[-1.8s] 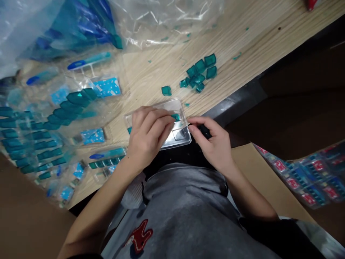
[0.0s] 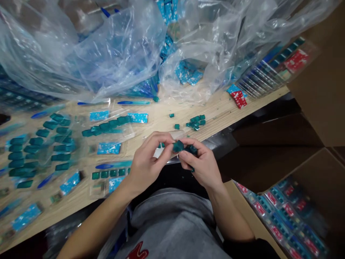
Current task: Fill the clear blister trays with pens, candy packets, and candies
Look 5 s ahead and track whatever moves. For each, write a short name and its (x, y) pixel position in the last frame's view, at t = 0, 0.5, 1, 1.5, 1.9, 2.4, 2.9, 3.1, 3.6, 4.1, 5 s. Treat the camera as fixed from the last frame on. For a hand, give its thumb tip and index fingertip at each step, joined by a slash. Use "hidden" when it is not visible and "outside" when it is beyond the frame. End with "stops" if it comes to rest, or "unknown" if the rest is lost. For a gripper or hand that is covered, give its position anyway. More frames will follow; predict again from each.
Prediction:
clear blister tray: (161, 150) (161, 150) (161, 150) (161, 150) (167, 146) (167, 148) (167, 149) (170, 147) (141, 131) (43, 143) hidden
handful of teal candies: (191, 151) (196, 147) (198, 151) (200, 155) (191, 160) (191, 165) (191, 168) (193, 165) (207, 153) (160, 161) (154, 163)
teal square candy: hidden (172, 142) (172, 142) (172, 142) (172, 139) (171, 142) (170, 143) (173, 139) (132, 124) hidden hidden
teal square candy: (178, 146) (184, 143) (177, 141) (179, 136) (180, 136) (180, 140) (179, 142) (181, 137) (133, 110) hidden hidden
left hand: (171, 145)/(175, 146) (168, 161)/(172, 157) (163, 159)/(165, 166) (161, 158)/(161, 163) (170, 160)/(169, 164) (173, 162)/(173, 165) (173, 165)/(173, 170) (171, 160)/(171, 167) (78, 131)/(81, 140) (41, 130)/(45, 134) (139, 165)/(139, 158)
right hand: (178, 151)/(176, 142) (184, 146)/(182, 142) (178, 142)/(173, 140) (190, 149)/(190, 139) (178, 158)/(185, 139) (177, 166)/(186, 143) (176, 167)/(187, 144) (180, 161)/(188, 142) (193, 147)/(203, 137) (150, 154)/(153, 148) (144, 163)/(139, 160)

